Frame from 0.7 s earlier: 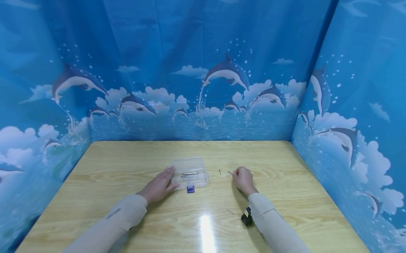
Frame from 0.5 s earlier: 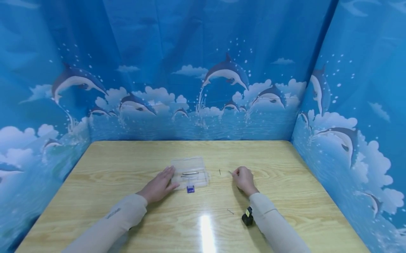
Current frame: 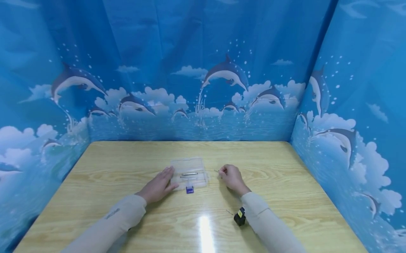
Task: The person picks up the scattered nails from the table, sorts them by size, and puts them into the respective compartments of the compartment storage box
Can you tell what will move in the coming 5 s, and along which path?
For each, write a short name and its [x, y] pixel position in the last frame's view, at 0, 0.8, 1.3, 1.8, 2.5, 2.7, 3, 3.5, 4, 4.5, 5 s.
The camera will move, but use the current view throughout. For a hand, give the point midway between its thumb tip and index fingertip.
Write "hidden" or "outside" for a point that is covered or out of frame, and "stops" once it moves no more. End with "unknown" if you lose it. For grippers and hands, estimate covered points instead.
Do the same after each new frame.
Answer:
small metal nail: [217, 171] [199, 178] [198, 178] stops
right hand: [220, 173] [200, 178] [200, 178] [200, 177] [212, 173] [215, 174] stops

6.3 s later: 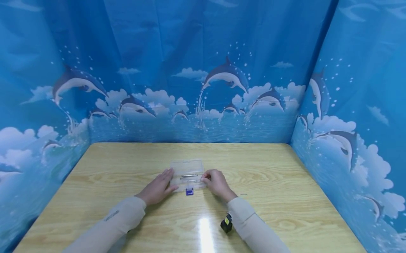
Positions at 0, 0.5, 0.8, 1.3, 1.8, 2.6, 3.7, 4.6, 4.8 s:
small metal nail: [244, 195] [244, 195] [244, 195] [244, 195] [244, 195] [244, 194] [237, 191] [207, 179] [203, 179]
right hand: [200, 180] [203, 178] [214, 177] [238, 185] [248, 194] [247, 195] [239, 191] [209, 179] [205, 179]

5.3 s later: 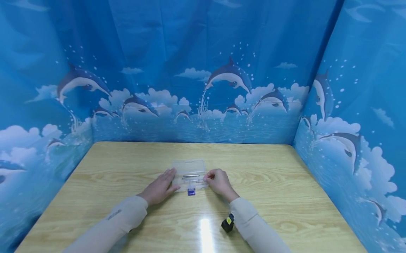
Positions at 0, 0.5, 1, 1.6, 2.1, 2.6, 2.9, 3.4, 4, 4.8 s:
small metal nail: [231, 215] [231, 215] [231, 215] [231, 215] [231, 215] [231, 215] [231, 215] [231, 215] [231, 214] [214, 190]
right hand: [204, 180] [204, 180] [207, 181] [225, 194] [231, 209] [233, 218] [233, 218] [233, 218] [232, 217] [216, 191]

